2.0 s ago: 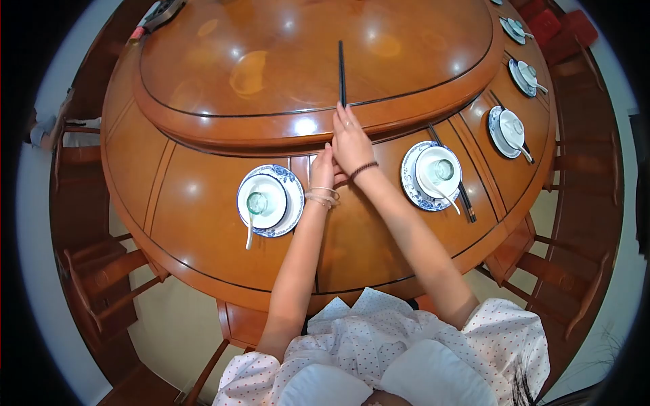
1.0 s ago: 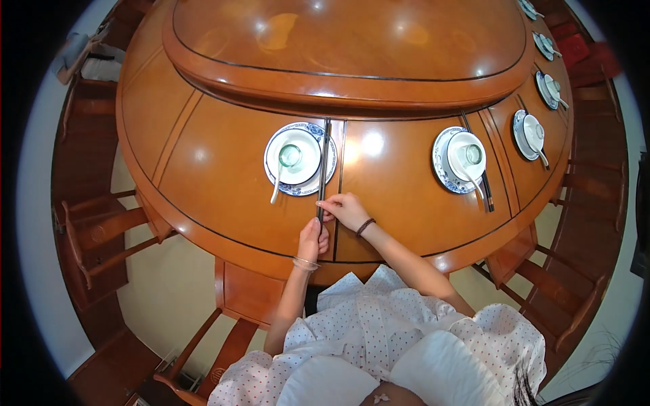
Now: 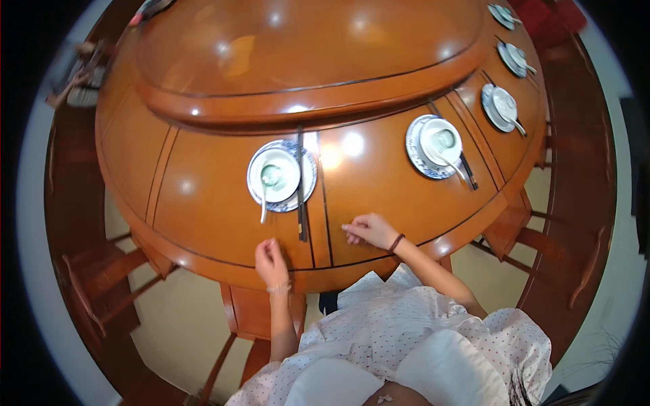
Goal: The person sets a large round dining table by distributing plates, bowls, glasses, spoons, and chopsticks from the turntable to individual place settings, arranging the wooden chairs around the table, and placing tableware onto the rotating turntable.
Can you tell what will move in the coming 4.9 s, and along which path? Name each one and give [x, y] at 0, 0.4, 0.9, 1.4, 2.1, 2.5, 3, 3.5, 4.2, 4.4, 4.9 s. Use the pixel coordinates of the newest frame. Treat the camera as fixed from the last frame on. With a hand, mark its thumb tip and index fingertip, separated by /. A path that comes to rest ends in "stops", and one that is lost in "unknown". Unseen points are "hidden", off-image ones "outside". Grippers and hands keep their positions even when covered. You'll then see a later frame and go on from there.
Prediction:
left hand: [271, 243]/[272, 242] [323, 250]/[326, 259] [472, 225]/[465, 239] [472, 181]/[464, 184] [518, 190]/[517, 180] [575, 236]/[576, 233] [584, 277]/[587, 274] [586, 283]/[594, 273] [584, 281]/[592, 271] [589, 271]/[595, 261] [606, 242]/[607, 239]
right hand: [344, 226]/[350, 237] [435, 243]/[434, 242] [518, 211]/[515, 209] [513, 248]/[512, 248] [536, 271]/[533, 277] [508, 279]/[507, 284] [509, 298]/[508, 298] [517, 308]/[515, 306] [554, 282]/[552, 281] [562, 269]/[561, 271] [581, 237]/[580, 240]

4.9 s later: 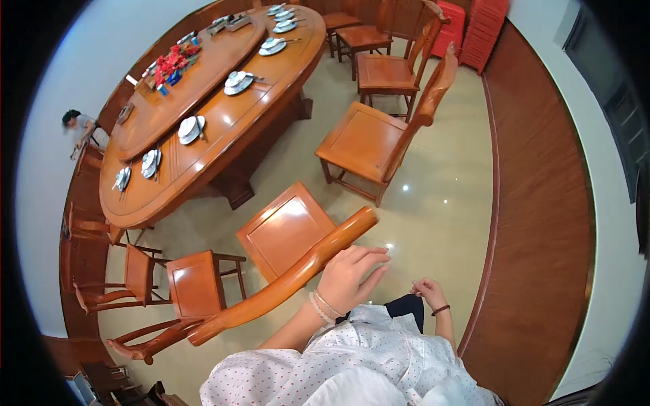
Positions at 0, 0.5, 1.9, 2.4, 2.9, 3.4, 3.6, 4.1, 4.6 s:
left hand: [383, 269]/[385, 258] [514, 147]/[510, 149] [459, 25]/[453, 27] outside outside outside outside outside outside
right hand: [415, 282]/[415, 289] [497, 198]/[496, 204] [464, 24]/[467, 26] [451, 15]/[451, 17] outside outside outside outside outside

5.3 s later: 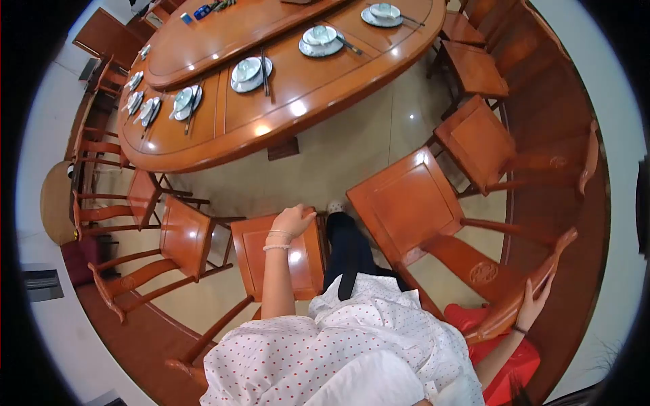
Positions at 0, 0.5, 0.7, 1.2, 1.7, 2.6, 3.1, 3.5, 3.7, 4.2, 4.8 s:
round wooden turntable: [234, 15] [234, 15] [234, 15] [234, 15] [227, 20] [226, 10] [231, 7] [228, 7] [229, 5] [234, 2] [247, 5]
left hand: [313, 214]/[303, 212] [244, 160]/[240, 164] [222, 149]/[214, 160] [218, 148]/[210, 165] [218, 149]/[209, 167] [221, 154]/[207, 169] [212, 171]/[203, 184] [205, 167]/[196, 177] [209, 158]/[199, 167] [214, 158]/[204, 165] [229, 137]/[226, 137]
right hand: [532, 282]/[553, 272] [538, 278]/[556, 268] [522, 253]/[553, 232] [334, 105]/[335, 77] [201, 71]/[195, 64] [232, 57]/[221, 49] [270, 35]/[259, 29] [245, 43]/[235, 33] [249, 47]/[238, 40] [270, 36]/[265, 28] [281, 34]/[276, 24]

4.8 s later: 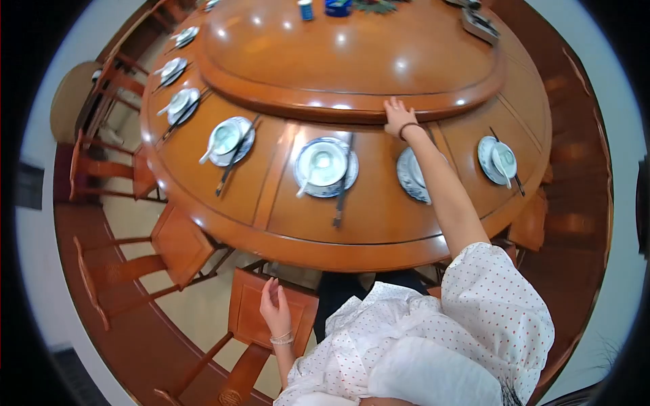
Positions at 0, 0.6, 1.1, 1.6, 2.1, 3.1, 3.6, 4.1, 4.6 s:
black chopsticks: [509, 161] [509, 161] [511, 149] [477, 69] [445, 51] stops
white ceramic spoon: [502, 167] [502, 167] [500, 168] [503, 157] [429, 57] [422, 38] stops
left hand: [279, 289]/[274, 279] [508, 175]/[501, 169] [505, 169]/[482, 164] [507, 168]/[497, 151] [433, 61]/[415, 53] [423, 40]/[411, 34] [424, 46]/[409, 29] [474, 93]/[463, 86] [512, 168]/[507, 150]
right hand: [388, 125]/[387, 101] [525, 168]/[527, 155] [518, 167]/[517, 158] [484, 82]/[484, 78] [449, 57]/[452, 54] [505, 148]/[504, 140] [506, 151]/[506, 151] [512, 156]/[512, 157] [509, 154]/[509, 156]

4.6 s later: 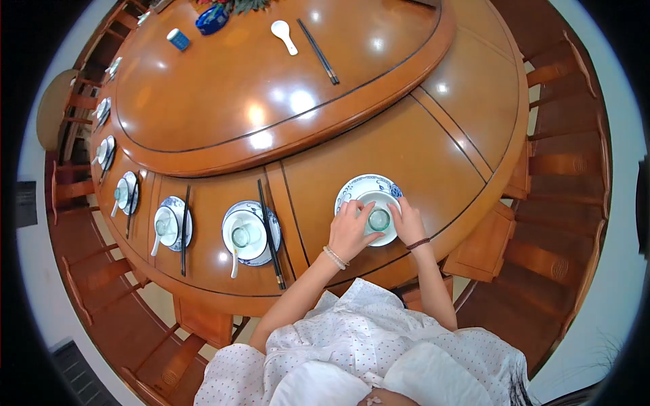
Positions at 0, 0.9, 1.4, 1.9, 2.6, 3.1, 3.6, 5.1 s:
small clear glass: [379, 219] [219, 59] [250, 40] [250, 38] [245, 38] [281, 17] stops
blue-and-white bowl: [377, 219] [368, 203] [305, 187] [294, 191] [281, 197] [278, 168] [216, 65] [211, 54]
left hand: [380, 234]/[373, 207] [218, 51]/[225, 53] [250, 41]/[244, 28] [251, 43]/[249, 21] [253, 38]/[242, 14] [226, 33]/[207, 17] [84, 213]/[82, 212] [76, 300]/[69, 277]
right hand: [391, 205]/[396, 204] [369, 190]/[365, 189] [302, 161]/[301, 170] [295, 163]/[298, 174] [273, 168]/[276, 176] [258, 143]/[260, 151] [190, 74]/[196, 77] [200, 152]/[205, 127]

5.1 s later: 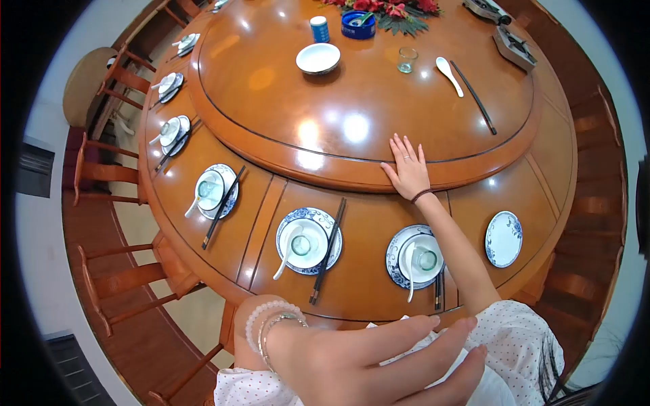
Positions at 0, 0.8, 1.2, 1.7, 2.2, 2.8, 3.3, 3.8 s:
blue-and-white bowl: [318, 59] [318, 59] [318, 59] [318, 59] [318, 59] [391, 70] [390, 63] [394, 61]
blue-and-white plate: [504, 239] [504, 239] [503, 239] [513, 234] [336, 114] [318, 69] [313, 66] [298, 66]
left hand: [449, 392]/[469, 352] [507, 298]/[502, 297] [493, 249]/[483, 237] [495, 252]/[482, 235] [319, 134]/[308, 127] [308, 81]/[300, 81] [297, 77]/[298, 80] [280, 76]/[280, 83]
right hand: [385, 165]/[394, 140] [496, 193]/[494, 179] [517, 244]/[518, 237] [531, 235]/[527, 221] [402, 131]/[404, 123] [396, 71]/[404, 75] [397, 64]/[406, 73] [400, 111]/[399, 107]

